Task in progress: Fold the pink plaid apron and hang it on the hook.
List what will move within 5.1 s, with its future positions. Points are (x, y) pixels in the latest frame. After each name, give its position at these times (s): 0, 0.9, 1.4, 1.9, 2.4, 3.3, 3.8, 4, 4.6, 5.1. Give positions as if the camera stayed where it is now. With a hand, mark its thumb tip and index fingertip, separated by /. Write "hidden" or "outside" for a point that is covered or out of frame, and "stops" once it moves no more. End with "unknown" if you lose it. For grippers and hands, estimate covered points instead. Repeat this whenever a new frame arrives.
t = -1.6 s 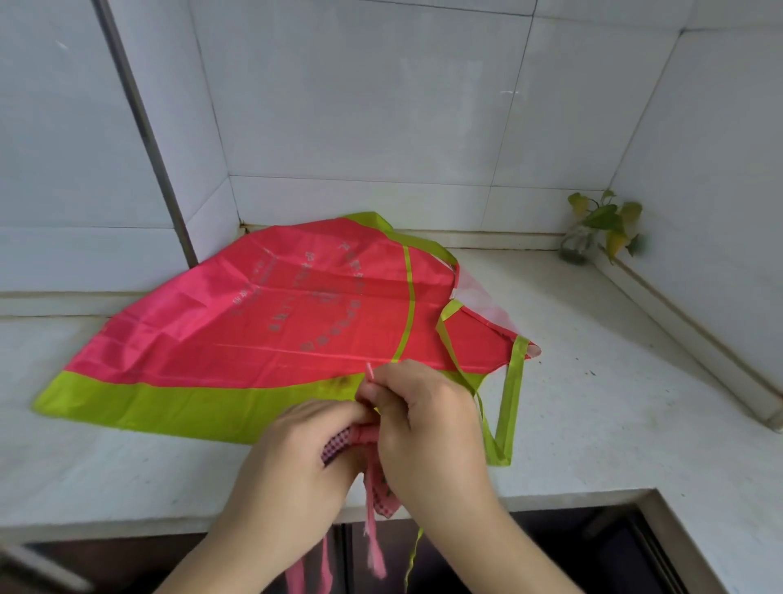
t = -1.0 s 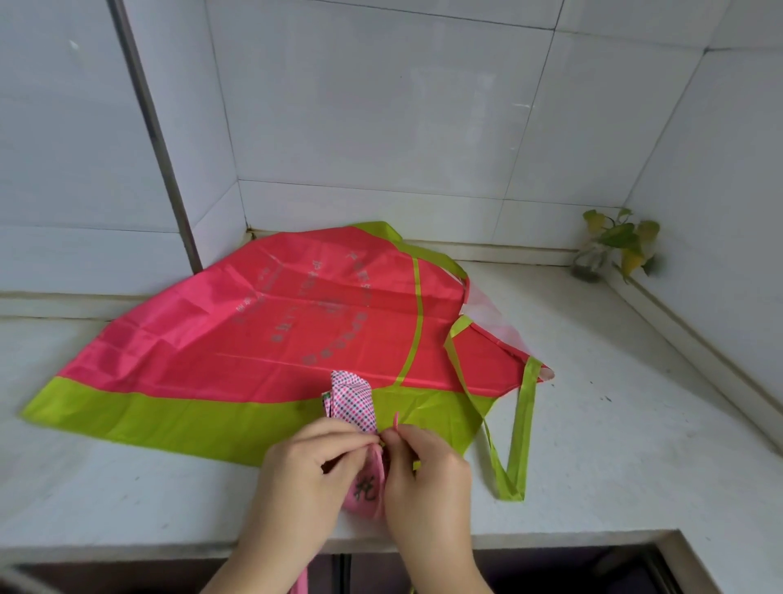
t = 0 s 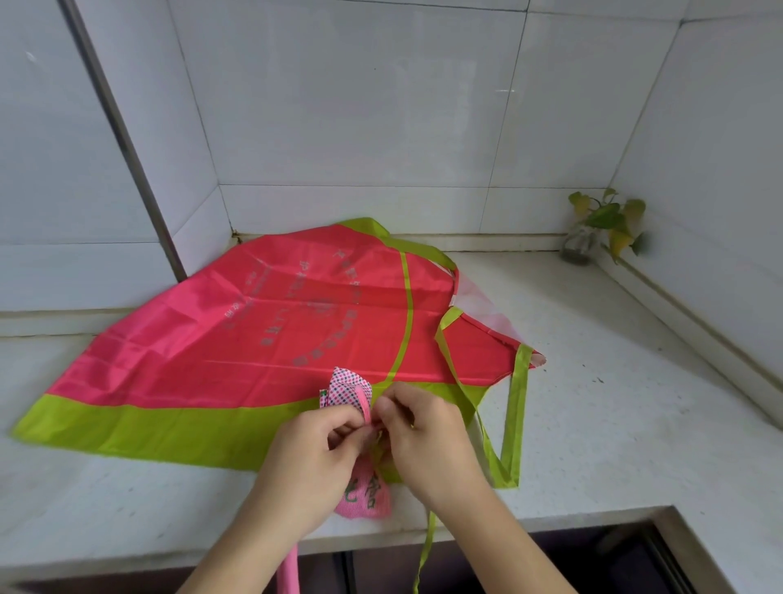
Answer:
pink plaid apron: (360, 447) (364, 458) (357, 471) (356, 483) (356, 476) (362, 476) (370, 480) (371, 484) (375, 483) (380, 488)
left hand: (370, 431)/(369, 449) (374, 434)/(375, 449) (366, 430)/(368, 437) (375, 433)/(373, 438) (360, 432)/(364, 445) (335, 444)/(339, 460) (339, 459)/(352, 459) (365, 444)/(352, 476) (339, 450)/(336, 476) (350, 489)/(354, 508)
right hand: (381, 407)/(383, 427) (369, 442)/(384, 438) (359, 448)/(376, 442) (375, 442)/(367, 447) (365, 446)/(385, 458) (417, 447)/(424, 461) (399, 452)/(398, 461) (400, 454)/(405, 463) (437, 463)/(439, 469) (428, 445)/(431, 464)

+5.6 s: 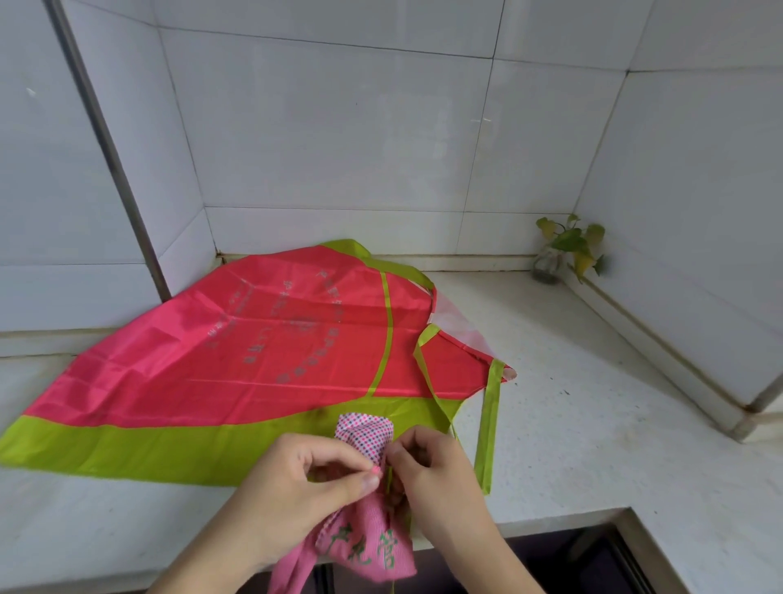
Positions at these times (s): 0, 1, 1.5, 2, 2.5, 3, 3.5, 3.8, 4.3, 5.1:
pink plaid apron: (367, 505) (358, 517) (360, 512) (367, 522) (368, 521) (369, 524) (374, 514) stops
left hand: (375, 483)/(378, 479) (377, 466)/(392, 470) (371, 462)/(376, 476) (379, 474)/(385, 487) (379, 477)/(379, 480) (368, 484)/(368, 471) (371, 484)/(371, 474) (365, 485)/(366, 464) (377, 498)/(371, 504) (362, 507)/(366, 515)
right hand: (390, 448)/(392, 469) (362, 439)/(387, 456) (377, 474)/(378, 465) (389, 477)/(391, 476) (394, 478)/(397, 479) (393, 489)/(378, 480) (389, 484)/(385, 497) (383, 481)/(381, 503) (384, 483)/(379, 498) (407, 511)/(407, 520)

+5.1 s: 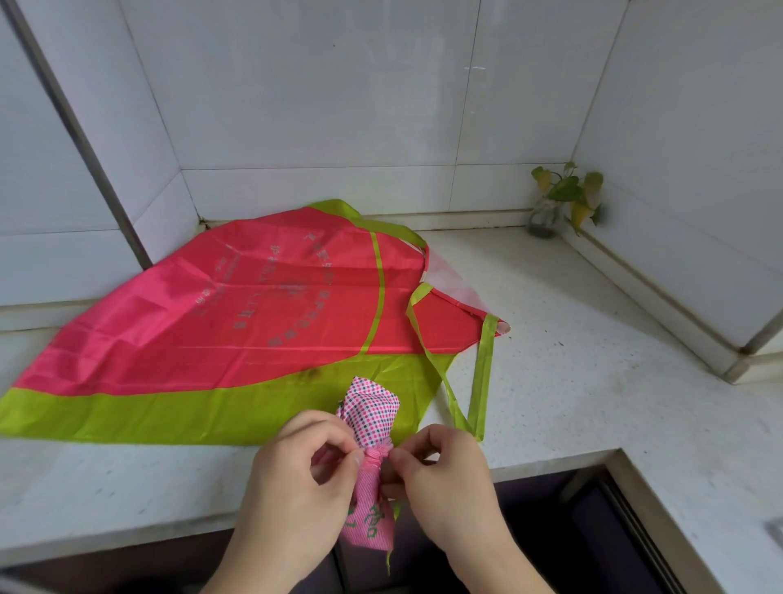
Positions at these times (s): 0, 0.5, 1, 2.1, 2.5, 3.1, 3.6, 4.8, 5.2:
pink plaid apron: (371, 464) (363, 468) (384, 470) hidden hidden outside outside outside outside
left hand: (355, 458)/(357, 465) (348, 460)/(365, 436) (363, 406)/(372, 464) unknown
right hand: (400, 460)/(400, 468) (364, 430)/(381, 435) (391, 454)/(386, 415) unknown

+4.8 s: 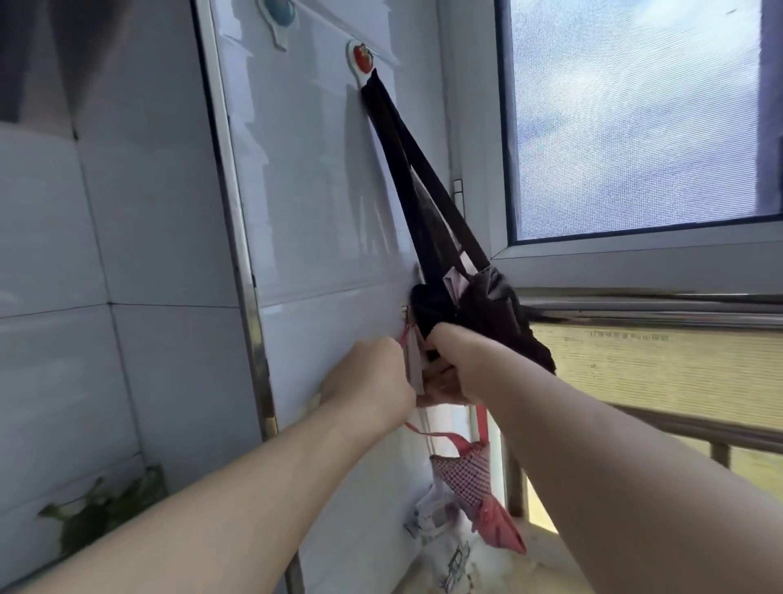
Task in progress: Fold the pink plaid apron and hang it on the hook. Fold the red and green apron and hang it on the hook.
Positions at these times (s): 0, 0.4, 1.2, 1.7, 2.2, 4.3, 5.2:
pink plaid apron: (472, 487) (482, 542) outside hidden hidden hidden hidden
black bundled aprons: (480, 312) (469, 331) (271, 526) hidden hidden hidden hidden
left hand: (389, 383)/(390, 386) (388, 445)/(404, 421) unknown
right hand: (428, 351)/(427, 372) (452, 415)/(447, 432) unknown

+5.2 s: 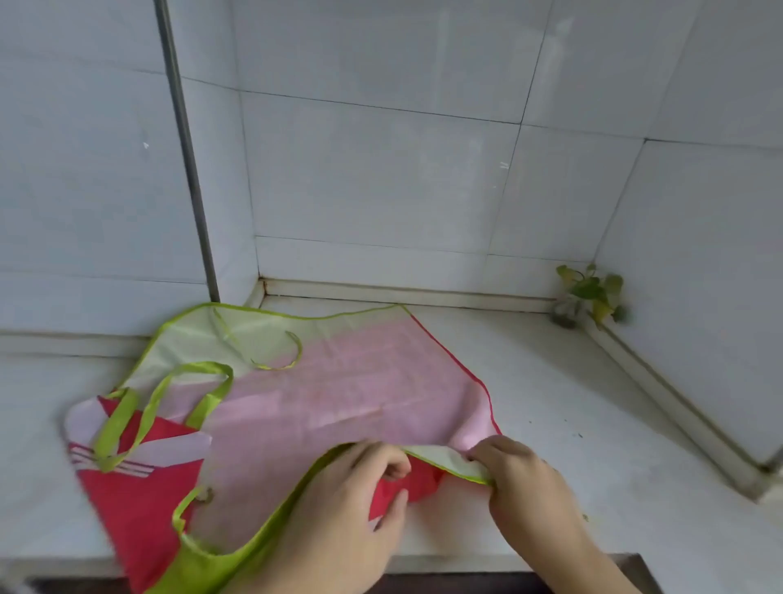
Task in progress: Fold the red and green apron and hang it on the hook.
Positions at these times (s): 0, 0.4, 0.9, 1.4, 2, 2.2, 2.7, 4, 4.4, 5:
red and green apron: (300, 423) (351, 463) (406, 504) (378, 398) (355, 419) (392, 421) (419, 419) (400, 428) (394, 422) (376, 415)
left hand: (413, 519)/(421, 485) outside/(295, 519) (278, 450)/(278, 421) (281, 297)/(263, 305) (323, 407)/(324, 387) (310, 411)/(310, 386) (283, 468)/(285, 445) (105, 462)/(93, 407) (360, 461)/(351, 429) (360, 477)/(354, 442)
right hand: (508, 498)/(473, 475) (626, 541)/(563, 515) (695, 476)/(696, 469) (537, 313)/(547, 320) (420, 408)/(419, 374) (467, 410)/(463, 375) (391, 420)/(396, 392) (390, 421)/(396, 392) (386, 424)/(391, 392) (343, 347)/(342, 347)

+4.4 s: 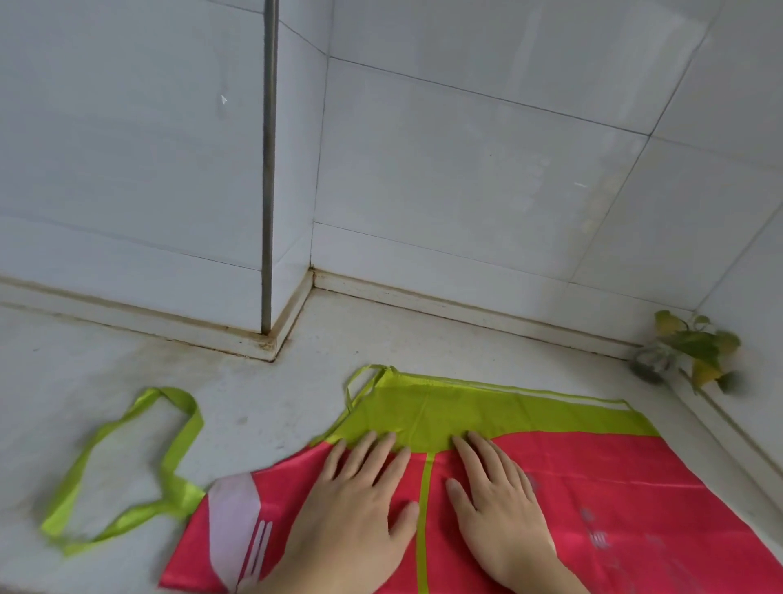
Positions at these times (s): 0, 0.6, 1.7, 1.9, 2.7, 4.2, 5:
red and green apron: (471, 490) (446, 474) (452, 494) (454, 502) (467, 540) (456, 532) (476, 536)
left hand: (413, 522)/(402, 472) (409, 539)/(401, 486) (413, 500)/(407, 443) (415, 500)/(407, 443) (372, 514)/(384, 450) (375, 493)/(374, 433) outside/(414, 554)
right hand: (449, 480)/(453, 435) (398, 365)/(395, 364) (413, 254)/(422, 229) (411, 298)/(414, 270) (535, 506)/(534, 479) (505, 568)/(508, 498) outside

